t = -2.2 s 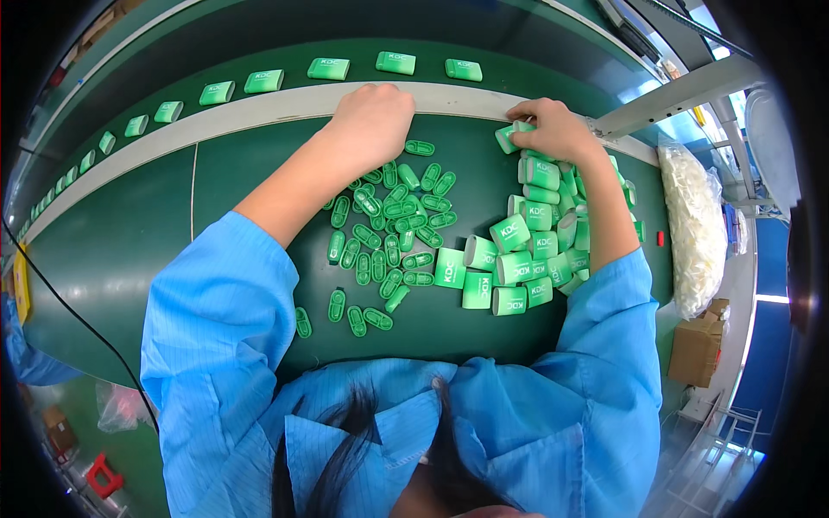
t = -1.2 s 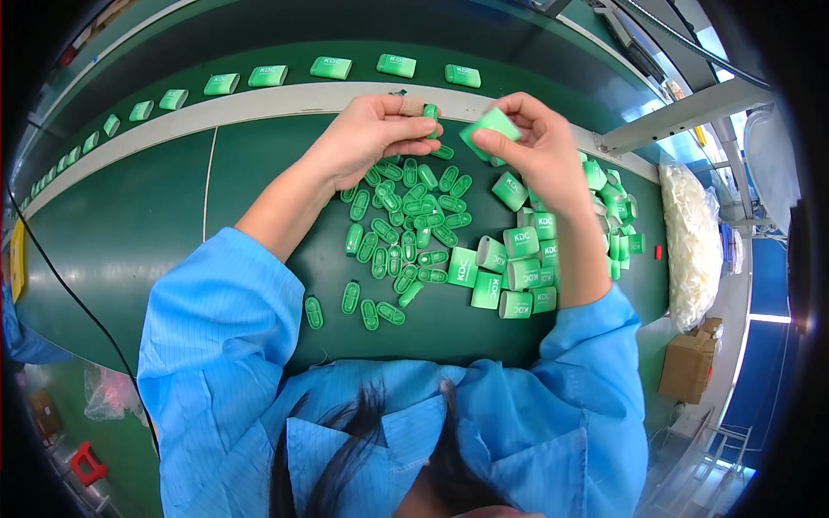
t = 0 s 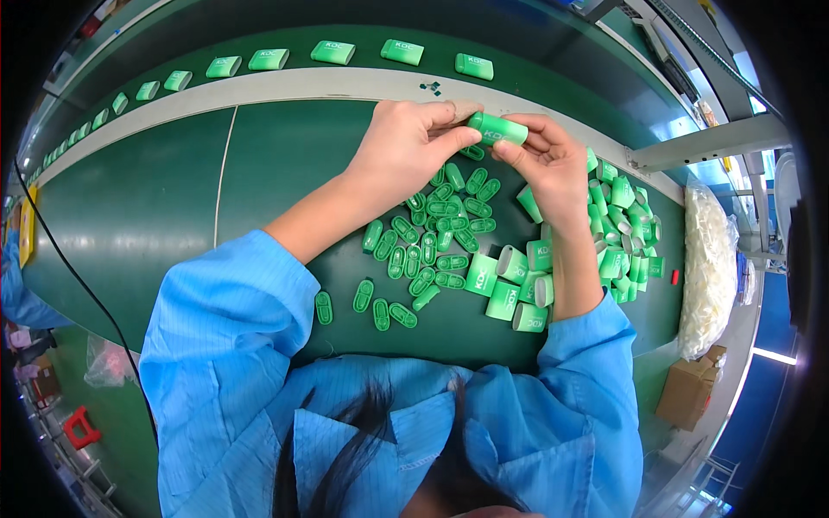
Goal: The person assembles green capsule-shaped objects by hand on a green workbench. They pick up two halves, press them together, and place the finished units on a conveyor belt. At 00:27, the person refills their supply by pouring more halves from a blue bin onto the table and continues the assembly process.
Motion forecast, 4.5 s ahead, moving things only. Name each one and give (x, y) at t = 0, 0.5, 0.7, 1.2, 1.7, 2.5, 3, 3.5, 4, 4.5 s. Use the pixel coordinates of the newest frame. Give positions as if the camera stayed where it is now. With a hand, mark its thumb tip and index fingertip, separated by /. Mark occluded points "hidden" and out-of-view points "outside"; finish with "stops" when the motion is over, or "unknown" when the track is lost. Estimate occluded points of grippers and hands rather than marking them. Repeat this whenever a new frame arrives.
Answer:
green KDC shell: (501, 129) (499, 134) (491, 134) (512, 83) stops
green KDC shell: hidden hidden hidden (533, 159) (534, 151) (523, 131) (516, 138) (514, 136) (516, 72) (466, 62)
green oval cap: hidden hidden hidden (470, 152) (480, 159) (474, 113) (485, 126) (493, 124) hidden hidden
left hand: (471, 139)/(473, 111) (472, 137)/(475, 109) (467, 140)/(472, 117) (466, 145)/(474, 113) (464, 156)/(466, 141) (476, 120)/(482, 112) (483, 141)/(482, 116) (485, 145)/(492, 106) (457, 169)/(460, 161) (478, 149)/(481, 134)
right hand: (498, 148)/(501, 121) (498, 147)/(501, 123) (494, 148)/(497, 123) (514, 83)/(522, 80) (519, 156)/(539, 139) (505, 142)/(507, 122) (503, 150)/(505, 125) (505, 146)/(515, 120) (524, 76)/(536, 69) (512, 197)/(527, 179)

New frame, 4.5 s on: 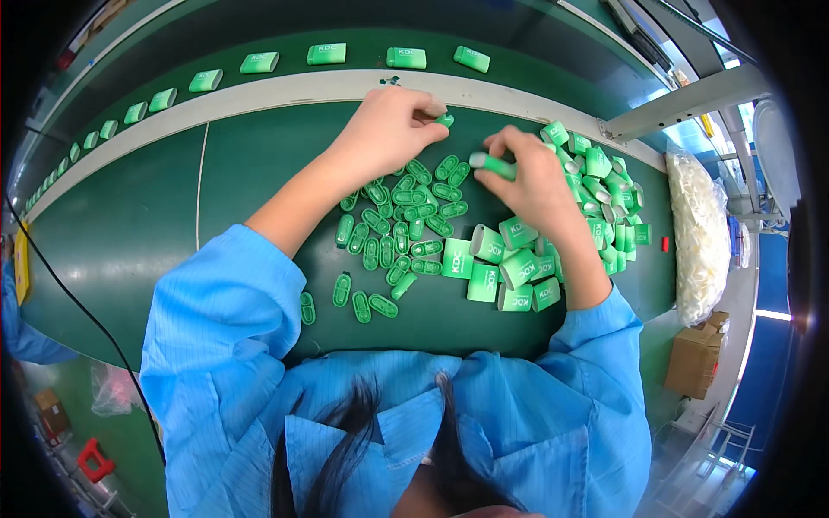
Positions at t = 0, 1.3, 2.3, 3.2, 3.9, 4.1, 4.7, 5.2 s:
green KDC shell: (494, 164) (460, 122) (392, 54) stops
green KDC shell: hidden hidden (515, 177) (472, 123) (474, 119) (471, 123) (461, 127) (451, 96)
green oval cap: hidden hidden (412, 109) (443, 112) (444, 103) (445, 107) (442, 117) (437, 94)
left hand: (442, 135)/(444, 120) (434, 138)/(439, 106) (412, 120)/(416, 91) (440, 125)/(441, 106) (442, 118)/(447, 105) (443, 121)/(446, 112) (440, 136)/(446, 105) (423, 107)/(425, 90)
right hand: (482, 178)/(496, 159) (464, 132)/(467, 108) (530, 170)/(510, 142) (464, 128)/(458, 115) (471, 123)/(463, 112) (466, 126)/(460, 113) (461, 131)/(463, 112) (455, 101)/(461, 90)

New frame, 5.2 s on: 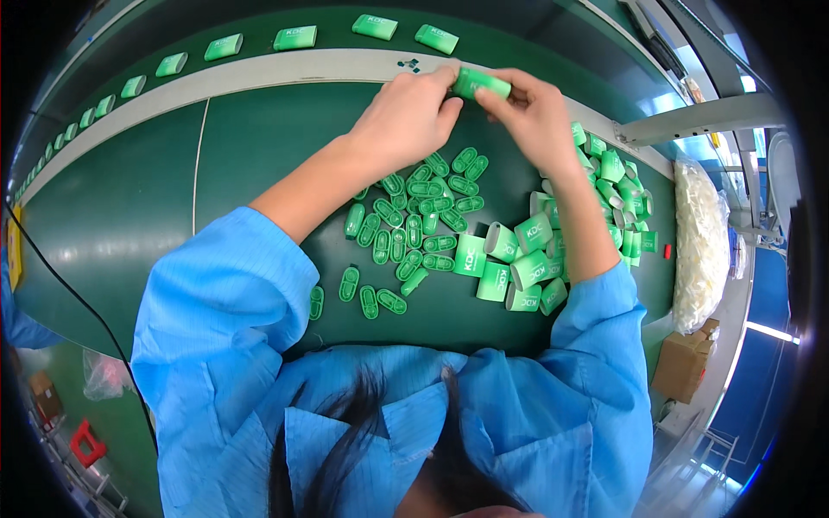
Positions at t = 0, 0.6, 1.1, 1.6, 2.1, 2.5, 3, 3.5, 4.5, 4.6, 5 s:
green KDC shell: (482, 87) (495, 53) stops
green KDC shell: hidden hidden (505, 110) (525, 103) (497, 117) (497, 117) (496, 115) (488, 118) (498, 56) stops
green KDC shell: hidden hidden hidden hidden hidden hidden hidden hidden (551, 158) (532, 140) (505, 115)
green oval cap: hidden (466, 149) (454, 130) (457, 99) (463, 99) (464, 105) (467, 101) (461, 109) hidden hidden hidden
green oval cap: hidden (491, 175) (491, 175) (491, 175) (491, 175) (491, 175) (491, 175) (491, 175) (493, 143) (489, 136) (468, 96)
left hand: (443, 94)/(447, 77) (442, 150)/(455, 137) (452, 137)/(464, 113) (461, 109)/(463, 97) (463, 111)/(463, 101) (465, 121)/(462, 111) (467, 116)/(470, 89) (468, 138)/(464, 84) (479, 152)/(481, 132) (477, 146)/(476, 126) (469, 100)/(469, 89)
right hand: (476, 91)/(482, 79) (541, 131)/(547, 101) (518, 101)/(502, 105) (511, 109)/(504, 87) (496, 121)/(484, 112) (495, 122)/(485, 109) (494, 122)/(487, 103) (489, 128)/(490, 107) (551, 163)/(542, 135) (539, 144)/(535, 122) (510, 124)/(505, 102)

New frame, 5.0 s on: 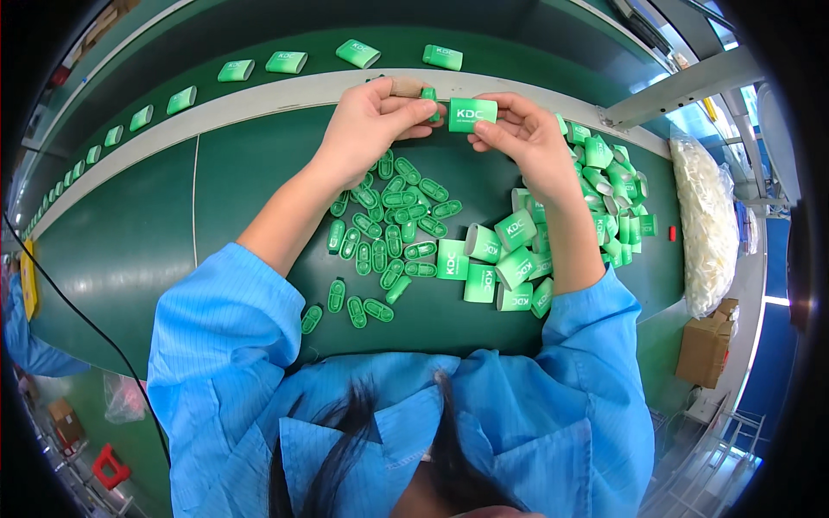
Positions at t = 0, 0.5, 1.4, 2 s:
green KDC shell: (473, 115) (472, 117) (469, 118) (471, 50)
left hand: (432, 106)/(434, 95) (443, 120)/(442, 99) (445, 132)/(442, 100) (322, 144)/(329, 112)
right hand: (477, 123)/(473, 101) (473, 130)/(472, 104) (471, 135)/(472, 108) (480, 52)/(487, 45)

